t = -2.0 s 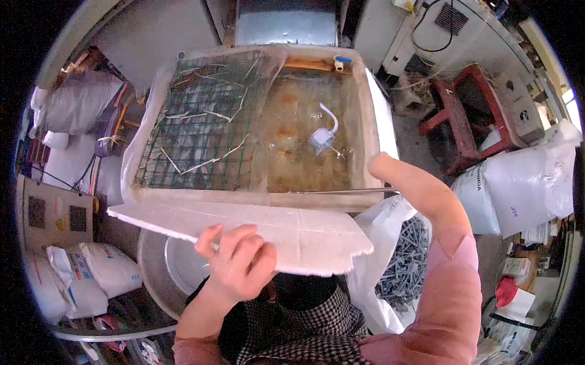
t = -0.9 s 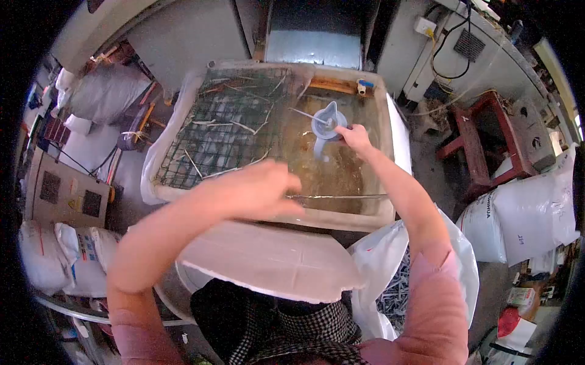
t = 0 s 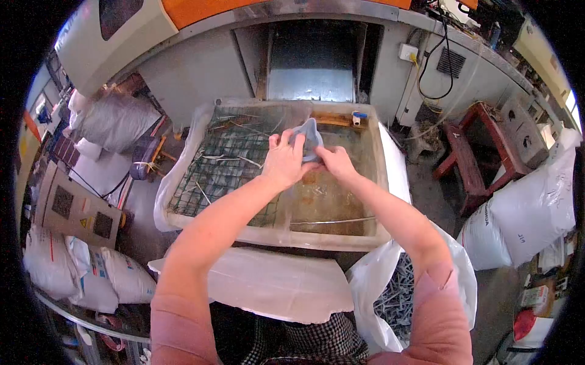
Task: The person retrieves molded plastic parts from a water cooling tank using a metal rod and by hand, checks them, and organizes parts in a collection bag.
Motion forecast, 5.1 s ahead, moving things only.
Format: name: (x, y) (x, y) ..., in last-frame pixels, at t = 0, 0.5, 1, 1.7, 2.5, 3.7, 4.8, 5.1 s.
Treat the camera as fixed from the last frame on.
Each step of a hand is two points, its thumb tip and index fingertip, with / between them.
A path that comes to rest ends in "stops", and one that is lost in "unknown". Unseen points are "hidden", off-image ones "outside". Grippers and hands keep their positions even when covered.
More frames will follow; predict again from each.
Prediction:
white foam board: (265, 283) (265, 283) (265, 283) (265, 283) (265, 283) (265, 283) (249, 270) (251, 268)
gray plastic spouted part with handle: (306, 141) (302, 148) (301, 146) (299, 158) (301, 161) (325, 159) (306, 187) (306, 187)
thin gray plastic sprue: (316, 142) (324, 137) hidden hidden (271, 149) (302, 147) hidden hidden
left hand: (315, 166)/(304, 139) (312, 166)/(303, 153) (305, 170)/(298, 156) (301, 179)/(296, 166) (286, 152)/(287, 162) (305, 165)/(297, 167) (299, 293)/(278, 264) (285, 287)/(277, 261)
right hand: (316, 149)/(317, 159) (312, 154)/(317, 161) (305, 160)/(317, 152) (299, 168)/(315, 158) (296, 175)/(316, 159) (320, 168)/(344, 161) (365, 219)/(367, 213) (364, 222)/(366, 217)

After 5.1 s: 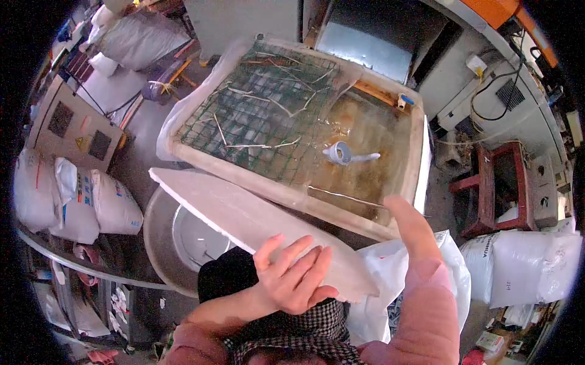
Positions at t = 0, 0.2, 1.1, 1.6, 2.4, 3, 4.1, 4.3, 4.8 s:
white foam board: (265, 233) (271, 224) (285, 218) (279, 216) (276, 212) (281, 214) (277, 212) (278, 211) (266, 213)
gray plastic spouted part with handle: (339, 153) (339, 153) (348, 173) (327, 161) (298, 151) hidden hidden hidden hidden
long metal rod: (366, 203) (378, 196) (461, 218) (434, 210) (374, 180) (402, 197) (390, 200) (384, 195) (422, 198)
left hand: (336, 290)/(324, 249) (339, 280)/(331, 248) (332, 272)/(325, 266) (325, 273)/(322, 262) (322, 272)/(318, 257) (323, 275)/(320, 262) (321, 274)/(316, 261) (321, 270)/(318, 258) (340, 276)/(334, 244)
right hand: (384, 209)/(386, 204) (391, 203)/(391, 197) (506, 249)/(506, 246) (463, 227)/(464, 224) (390, 188)/(393, 188) (442, 223)/(442, 219) (415, 212)/(415, 211) (397, 203)/(398, 202) (452, 212)/(454, 206)

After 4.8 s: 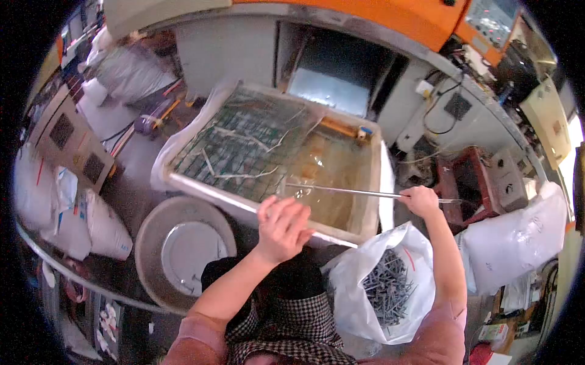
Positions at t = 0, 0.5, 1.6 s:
white foam board: (256, 212) (296, 226) (287, 220)
long metal rod: (375, 193) (405, 205) hidden
left hand: (313, 228)/(307, 209) (318, 212)/(309, 184) (260, 221)/(233, 187)
right hand: (402, 199)/(404, 196) (438, 226)/(438, 223) (340, 188)/(350, 167)

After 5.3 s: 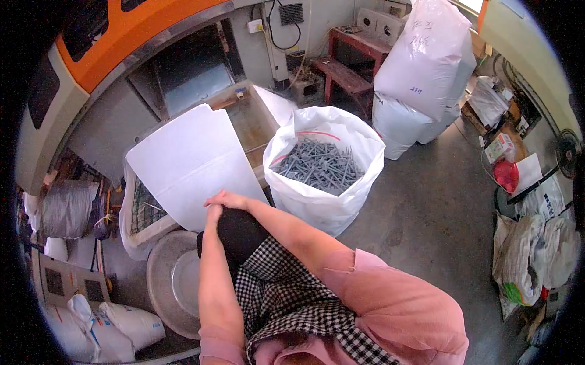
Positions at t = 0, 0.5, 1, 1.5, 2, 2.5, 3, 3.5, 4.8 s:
white sack of gray plastic sprues: (322, 169) (322, 169) (322, 169) (319, 167) (315, 158) (321, 161) stops
right hand: (208, 201)/(205, 206) (208, 200)/(205, 205) (202, 189)/(205, 165) (311, 109)/(318, 109) (316, 88)/(316, 84) (358, 128)/(343, 108) (367, 121)/(361, 105) (380, 149)/(383, 133) (200, 190)/(199, 202)

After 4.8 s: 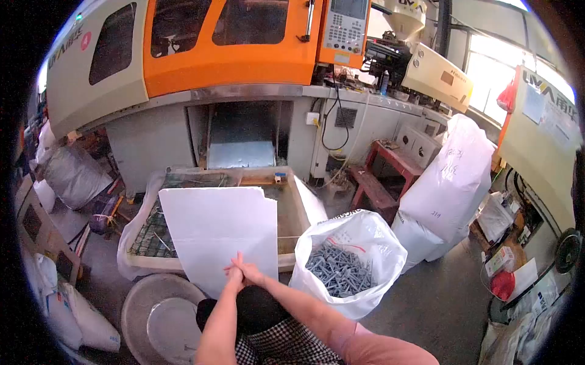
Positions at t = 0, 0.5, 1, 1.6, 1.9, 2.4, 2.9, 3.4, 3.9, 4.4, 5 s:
left hand: (236, 252)/(249, 260) (249, 260)/(252, 266) (235, 268)/(244, 273) (235, 268)/(244, 274) (235, 270)/(244, 275) (240, 266)/(249, 271) (244, 262)/(252, 267) stops
right hand: (232, 258)/(225, 267) (239, 273)/(231, 274) stops

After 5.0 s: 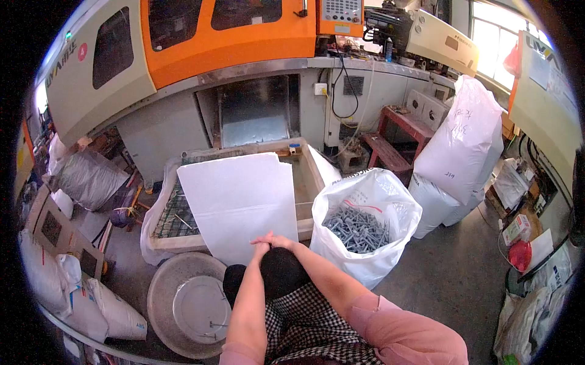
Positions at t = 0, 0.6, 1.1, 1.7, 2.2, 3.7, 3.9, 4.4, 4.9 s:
white foam board: (241, 204) (241, 204) (241, 204) (241, 204) (241, 204) (243, 185) (236, 181) (233, 182) (230, 182)
gray plastic spouted part with handle: hidden hidden hidden hidden hidden (271, 194) (274, 200) (276, 209) (279, 215)
left hand: (263, 223)/(272, 229) (264, 224)/(272, 229) (264, 223)/(272, 229) (264, 224)/(273, 229) (259, 216)/(261, 220) (277, 194)/(272, 187) (270, 190)/(271, 185) stops
right hand: (259, 239)/(251, 242) (258, 238)/(251, 243) (258, 239)/(251, 244) (258, 237)/(253, 243) (275, 192)/(280, 170) (283, 198)/(276, 196) (270, 200)/(265, 197) (284, 210)/(277, 209) (288, 219)/(282, 216)

